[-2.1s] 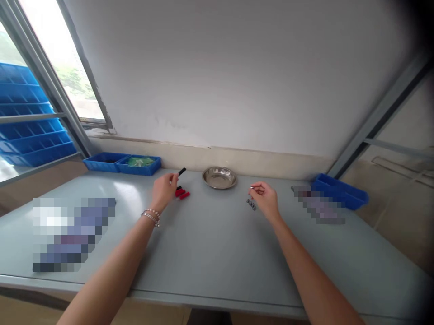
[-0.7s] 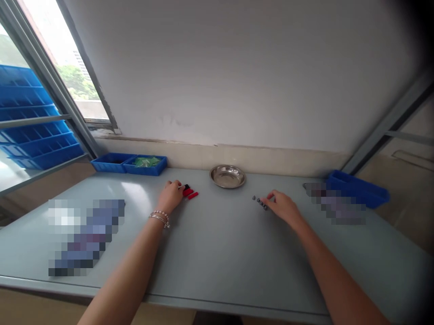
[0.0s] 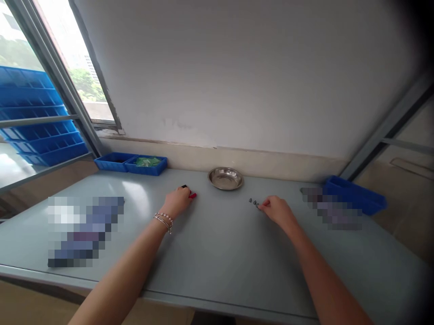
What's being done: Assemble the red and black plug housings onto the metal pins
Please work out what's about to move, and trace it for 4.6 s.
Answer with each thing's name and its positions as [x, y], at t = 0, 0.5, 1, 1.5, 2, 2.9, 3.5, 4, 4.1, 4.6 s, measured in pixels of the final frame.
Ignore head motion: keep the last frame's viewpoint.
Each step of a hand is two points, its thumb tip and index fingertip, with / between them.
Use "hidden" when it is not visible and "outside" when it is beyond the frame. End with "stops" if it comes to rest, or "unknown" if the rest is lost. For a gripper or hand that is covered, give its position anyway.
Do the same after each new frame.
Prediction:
red plug housing: [193, 196] [226, 205] [227, 206] [227, 206] [227, 206] [228, 205] [228, 208] [175, 179] [174, 182] [176, 188]
small metal pin: [260, 207] [235, 205] [235, 206] [236, 206] hidden hidden hidden [181, 175] [179, 178] hidden
left hand: [190, 199]/[188, 199] [223, 208]/[224, 206] [224, 208]/[224, 208] [222, 209]/[224, 207] [222, 208]/[224, 207] [223, 208]/[225, 206] [224, 210]/[227, 207] [174, 181]/[174, 183] [172, 185]/[171, 186] [175, 186]/[176, 186]
right hand: [260, 206]/[263, 210] [235, 203]/[237, 203] [233, 206]/[234, 204] [234, 209]/[233, 206] [234, 204]/[234, 209] [234, 204]/[238, 212] [234, 206]/[236, 214] [259, 198]/[261, 202] [257, 202]/[263, 204] [260, 208]/[260, 210]

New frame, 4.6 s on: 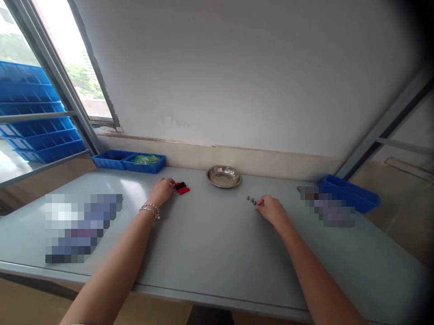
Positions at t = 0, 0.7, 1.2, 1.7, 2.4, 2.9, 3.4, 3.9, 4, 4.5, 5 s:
red plug housing: [184, 191] [184, 191] [188, 193] [189, 196] [223, 203] stops
small metal pin: [258, 205] [254, 200] [252, 198] [247, 198] [231, 203] stops
left hand: [173, 184]/[174, 184] [173, 184]/[176, 184] [186, 194]/[183, 194] [187, 196]/[183, 199] [218, 207]/[219, 207] stops
right hand: [257, 206]/[258, 208] [254, 201]/[256, 204] [252, 198]/[252, 200] [248, 198]/[247, 199] [231, 204]/[233, 203] [230, 205]/[231, 204] [230, 204]/[231, 207] [230, 203]/[232, 212] [229, 205]/[230, 205] [232, 203]/[232, 212] [231, 205]/[230, 208]

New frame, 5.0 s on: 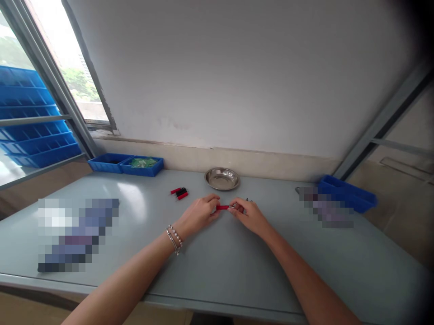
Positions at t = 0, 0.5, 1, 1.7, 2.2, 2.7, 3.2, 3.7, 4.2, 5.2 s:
red plug housing: [222, 208] [224, 209] [171, 182] [172, 188] stops
red plug housing: [183, 196] [183, 196] [183, 196] [183, 196] [183, 195] [202, 196] [220, 206] stops
small metal pin: [231, 207] [200, 190] [177, 177] hidden hidden hidden hidden hidden hidden hidden
small metal pin: hidden hidden [253, 204] [254, 202] [246, 200] [237, 202] [229, 206] stops
left hand: [217, 212]/[219, 209] [218, 213]/[220, 211] [170, 184]/[168, 187] [172, 187]/[173, 187] [180, 198]/[180, 197] [197, 199]/[198, 199] [215, 210]/[218, 208] stops
right hand: [229, 208]/[229, 211] [230, 207]/[232, 216] [253, 200]/[257, 203] [253, 202]/[253, 204] [245, 199]/[246, 201] [236, 202]/[238, 203] [229, 206]/[231, 206] [229, 207]/[230, 206] [230, 204]/[230, 212] [229, 209]/[228, 209]

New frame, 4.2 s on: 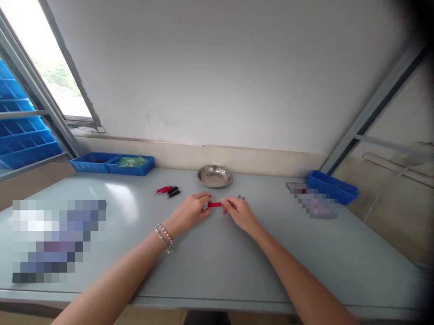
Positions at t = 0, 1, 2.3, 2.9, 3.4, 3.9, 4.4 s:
red plug housing: [214, 205] [214, 204] [216, 205] [217, 203] [214, 207] [187, 180] [162, 184]
small metal pin: [223, 204] [223, 204] hidden hidden hidden [196, 178] [169, 181]
left hand: [207, 208]/[210, 207] [207, 209]/[211, 207] [211, 205]/[213, 205] [211, 205]/[214, 205] [211, 208]/[213, 207] [183, 183]/[184, 181] [158, 186]/[160, 185]
right hand: [222, 202]/[222, 209] [221, 207]/[221, 206] [223, 206]/[222, 211] [224, 205]/[226, 214] [222, 207]/[227, 217] [224, 203]/[223, 209] [225, 204]/[224, 210]

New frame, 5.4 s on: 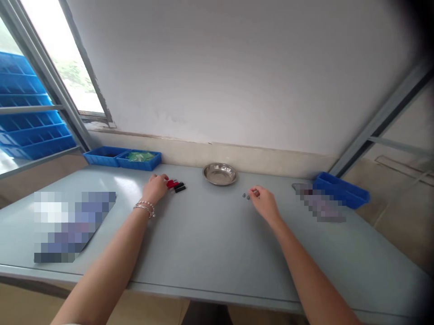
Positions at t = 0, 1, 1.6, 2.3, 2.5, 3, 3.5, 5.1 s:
black plug housing: [180, 190] [188, 188] [219, 200] [220, 201] [219, 200] [220, 201] [220, 200] [170, 177]
small metal pin: [249, 197] [237, 196] [228, 199] [229, 199] [229, 199] hidden hidden [176, 176]
left hand: [165, 182]/[168, 180] [185, 191]/[184, 190] [212, 204]/[215, 202] [213, 205]/[216, 203] [213, 204]/[215, 202] [213, 204]/[216, 202] [213, 204]/[216, 202] [165, 179]/[165, 180]
right hand: [249, 191]/[248, 195] [236, 196]/[236, 196] [227, 200]/[228, 199] [228, 197]/[229, 207] [227, 200]/[227, 197] [228, 198]/[230, 208] [226, 201]/[228, 204] unknown

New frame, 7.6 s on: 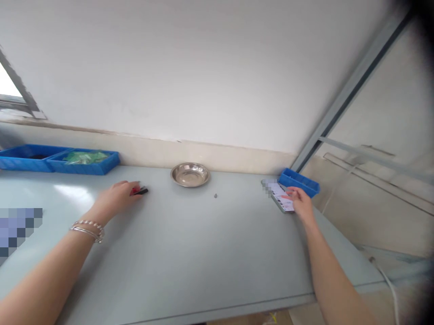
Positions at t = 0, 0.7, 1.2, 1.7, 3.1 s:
black plug housing: [142, 191] [142, 193] [143, 194] hidden [177, 199]
right hand: [290, 189]/[288, 190] [295, 188]/[291, 189] [293, 188]/[290, 190] [300, 189]/[297, 189] [216, 199]/[214, 199]

